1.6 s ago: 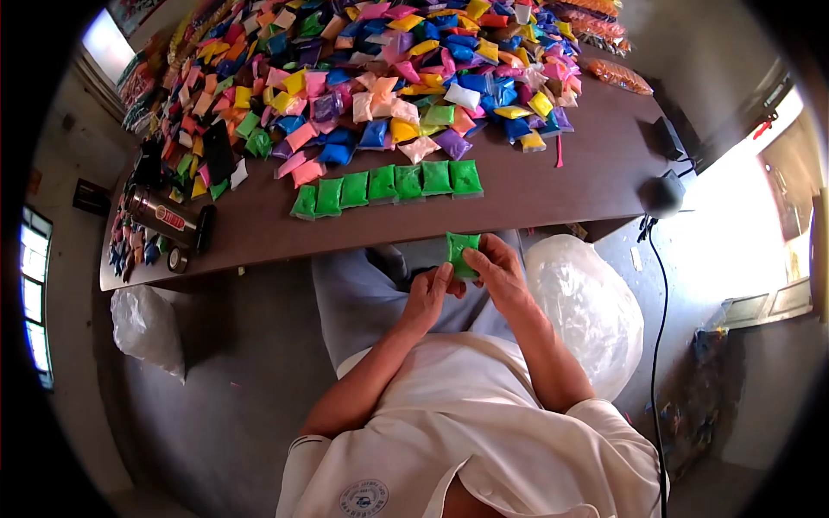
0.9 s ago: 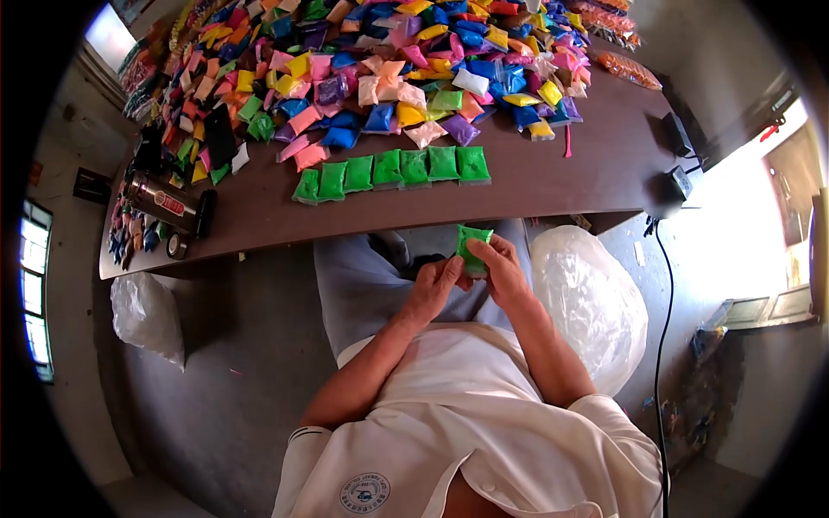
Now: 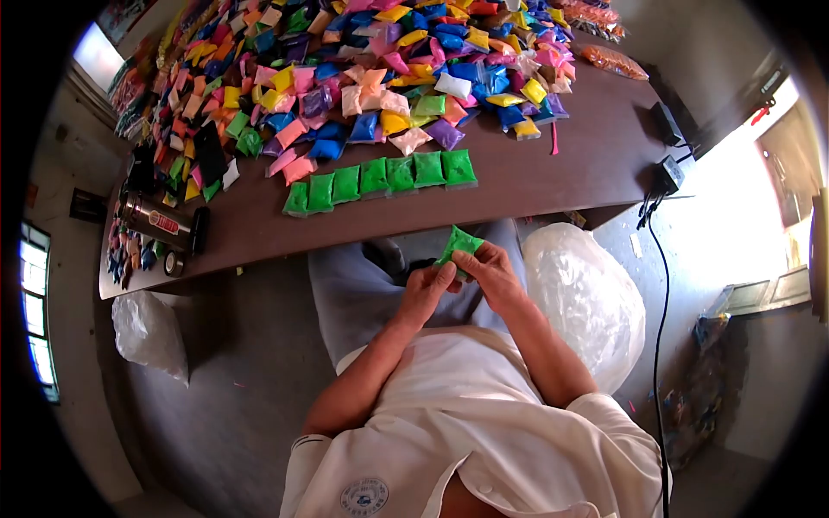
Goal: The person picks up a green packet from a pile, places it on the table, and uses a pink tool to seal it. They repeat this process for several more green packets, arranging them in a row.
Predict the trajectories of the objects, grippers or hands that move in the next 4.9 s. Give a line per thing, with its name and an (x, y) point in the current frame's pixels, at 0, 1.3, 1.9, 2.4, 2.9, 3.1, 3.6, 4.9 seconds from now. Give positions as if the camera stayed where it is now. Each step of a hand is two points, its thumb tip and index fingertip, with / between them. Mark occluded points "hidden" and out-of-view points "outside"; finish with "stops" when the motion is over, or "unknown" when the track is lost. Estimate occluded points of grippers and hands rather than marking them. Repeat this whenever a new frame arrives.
green packet: (460, 249) (447, 248) (448, 224) (462, 214) (466, 212) (465, 211) (466, 213) (464, 225)
pink plastic tool: (554, 137) (554, 137) (563, 151) (537, 166) (499, 215) (494, 218) (499, 204) (492, 206)
left hand: (450, 264)/(461, 277) (445, 255)/(448, 280) (446, 228)/(452, 254) (462, 217)/(466, 242) (464, 215)/(470, 242) (464, 216)/(469, 241) (464, 213)/(467, 239) (460, 229)/(460, 252)
right hand: (460, 249)/(456, 254) (561, 138)/(567, 141) (562, 149)/(571, 150) (535, 173)/(532, 167) (484, 213)/(483, 209) (479, 217)/(479, 212) (486, 201)/(491, 201) (473, 209)/(479, 209)

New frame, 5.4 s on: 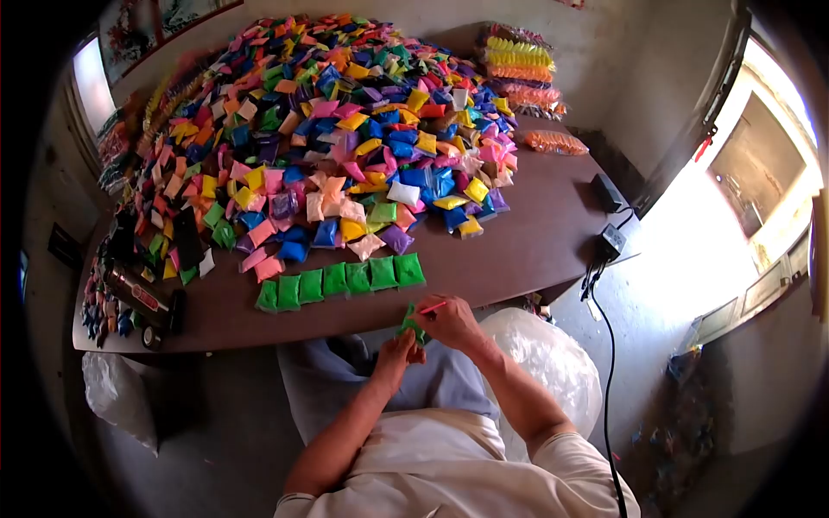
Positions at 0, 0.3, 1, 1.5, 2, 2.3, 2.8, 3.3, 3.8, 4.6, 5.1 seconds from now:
pink plastic tool: (431, 308) (432, 301) (452, 300) (445, 298) (443, 296) (436, 288) (433, 284) (437, 288) (444, 289) (452, 297) (447, 290)
left hand: (409, 327)/(412, 348) (411, 326)/(413, 345) (414, 320)/(418, 341) (413, 321)/(417, 342) (411, 320)/(416, 342) (411, 316)/(416, 340) (410, 316)/(415, 340) (409, 318)/(414, 340) (409, 319)/(415, 341) (414, 322)/(417, 345) (426, 327)/(425, 345)
right hand: (420, 314)/(425, 309) (423, 305)/(424, 302) (435, 301)/(438, 300) (425, 301)/(432, 300) (424, 302)/(428, 299) (422, 296)/(427, 295) (423, 293)/(426, 291) (427, 294)/(429, 292) (434, 295)/(436, 295) (432, 298)/(431, 306) (429, 292)/(427, 298)

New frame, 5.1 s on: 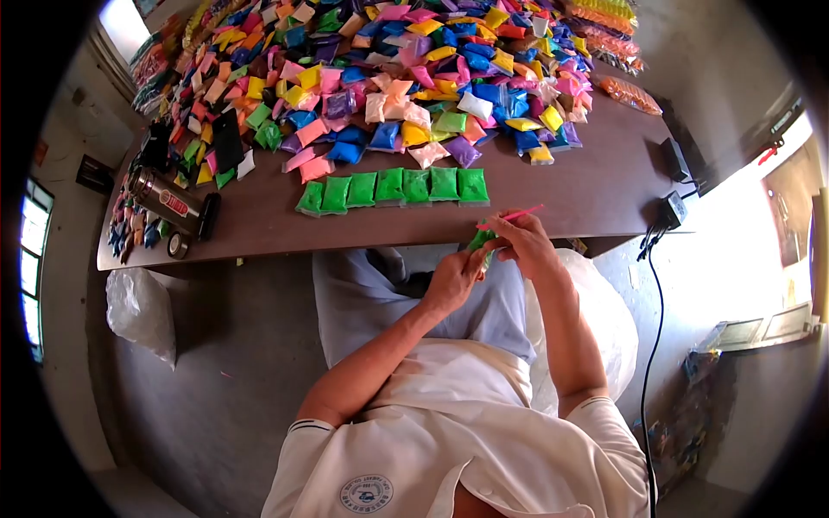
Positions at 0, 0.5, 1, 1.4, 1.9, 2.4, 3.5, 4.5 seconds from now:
green packet: (482, 242) (480, 232) (471, 229) (471, 229) (469, 231) (469, 237) (472, 231) (473, 231)
pink plastic tool: (516, 214) (520, 212) (528, 224) (505, 228) (496, 232) (505, 220) (508, 248) (503, 246)
left hand: (486, 249)/(479, 270) (454, 234)/(471, 263) (465, 236)/(469, 257) stops
right hand: (496, 211)/(491, 219) (513, 207)/(507, 212) (501, 223)/(500, 223) (487, 224)/(493, 224) (478, 229)/(485, 227) (485, 219)/(489, 219) (491, 235)/(497, 238) (489, 229)/(495, 232)

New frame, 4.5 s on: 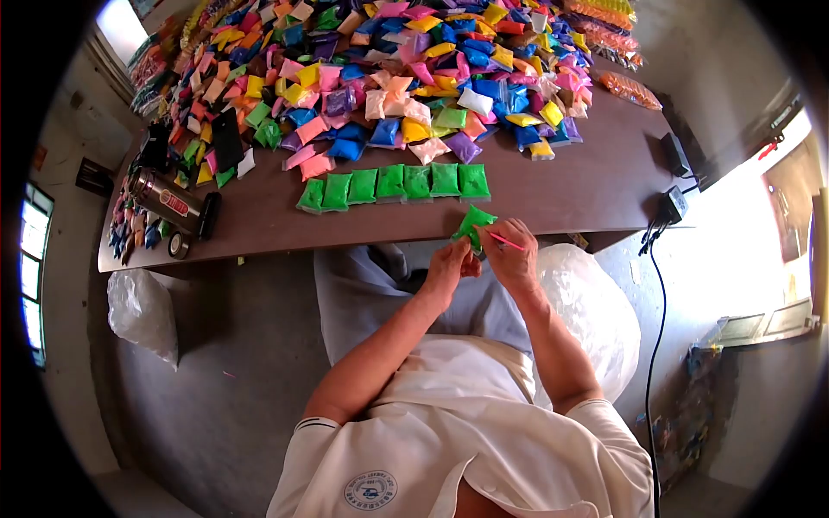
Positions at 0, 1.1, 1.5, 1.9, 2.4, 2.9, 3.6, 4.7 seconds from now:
green packet: (474, 227) (472, 229) (474, 227) (474, 228) (476, 228) (483, 228) (492, 229) (482, 229)
pink plastic tool: (505, 241) (518, 231) (512, 236) (532, 230) (533, 225) (523, 224) (528, 213) (527, 226)
right hand: (490, 225)/(497, 227) (499, 219)/(504, 220) (493, 225)/(500, 228) (508, 220)/(512, 225) (511, 214)/(516, 219) (502, 213)/(508, 217) (515, 206)/(514, 211) (511, 216)/(515, 216)

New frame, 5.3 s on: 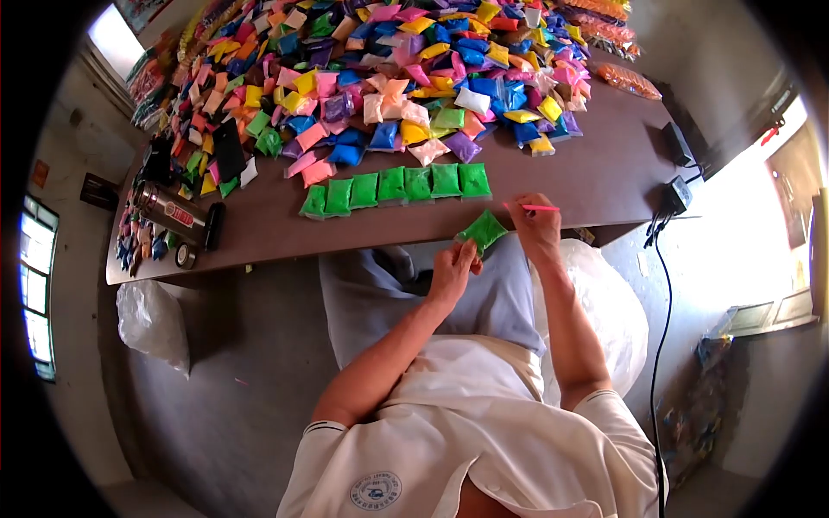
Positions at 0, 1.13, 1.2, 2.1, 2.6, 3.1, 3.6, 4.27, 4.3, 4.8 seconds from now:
green packet: (483, 232) (485, 232) (483, 233) (480, 230) (485, 221) (503, 180) stops
pink plastic tool: (539, 207) (526, 220) (522, 224) (510, 229) (517, 222) (531, 173) (526, 163) (339, 211) (335, 210) (383, 210)
left hand: (474, 237)/(477, 257) (474, 236)/(479, 255) (473, 238)/(477, 257) (475, 236)/(477, 255) (486, 233)/(488, 254) (469, 250)/(467, 270) (431, 258)/(433, 274) (422, 263)/(428, 271) (421, 262)/(426, 273) (415, 264)/(417, 276)
right hand: (510, 206)/(516, 206) (504, 211)/(509, 215) (500, 216)/(506, 219) (492, 224)/(497, 223) (503, 219)/(508, 217) (515, 176)/(517, 173) (497, 169)/(500, 165) (336, 218)/(342, 211) (332, 218)/(338, 211) (373, 212)/(381, 205)

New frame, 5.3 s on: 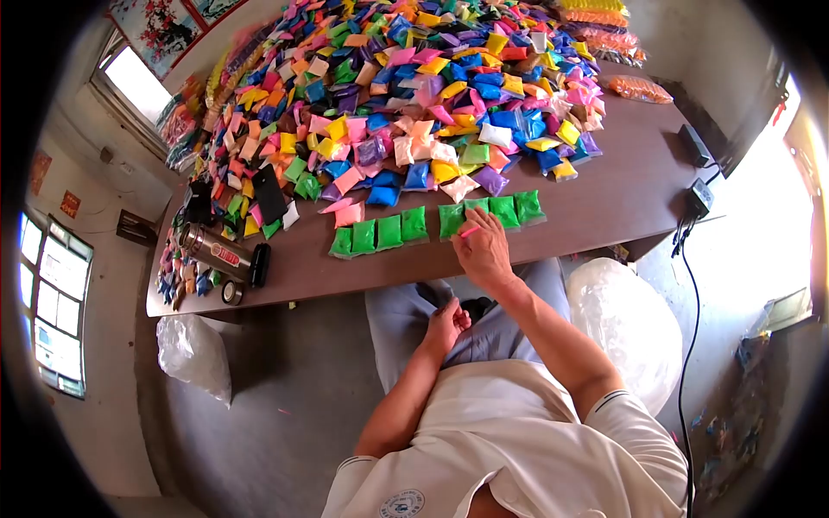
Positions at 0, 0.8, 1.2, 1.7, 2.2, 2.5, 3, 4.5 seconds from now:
pink plastic tool: (470, 232) (533, 212) (545, 197) (596, 161) (596, 173) (596, 180) stops
green packet: (477, 211) (460, 216) stops
left hand: (454, 295)/(456, 307) (454, 296)/(455, 309) (453, 298)/(456, 311) (458, 297)/(461, 308) (461, 290)/(461, 301) (459, 287)/(458, 297) (456, 288)/(463, 294) (507, 277)/(518, 294)
right hand: (457, 233)/(462, 228) (517, 208)/(525, 205) (529, 195)/(534, 198) (581, 165)/(586, 171) (580, 153)/(585, 156) (511, 112)/(509, 109) (495, 109)/(503, 107) (528, 262)/(520, 267)

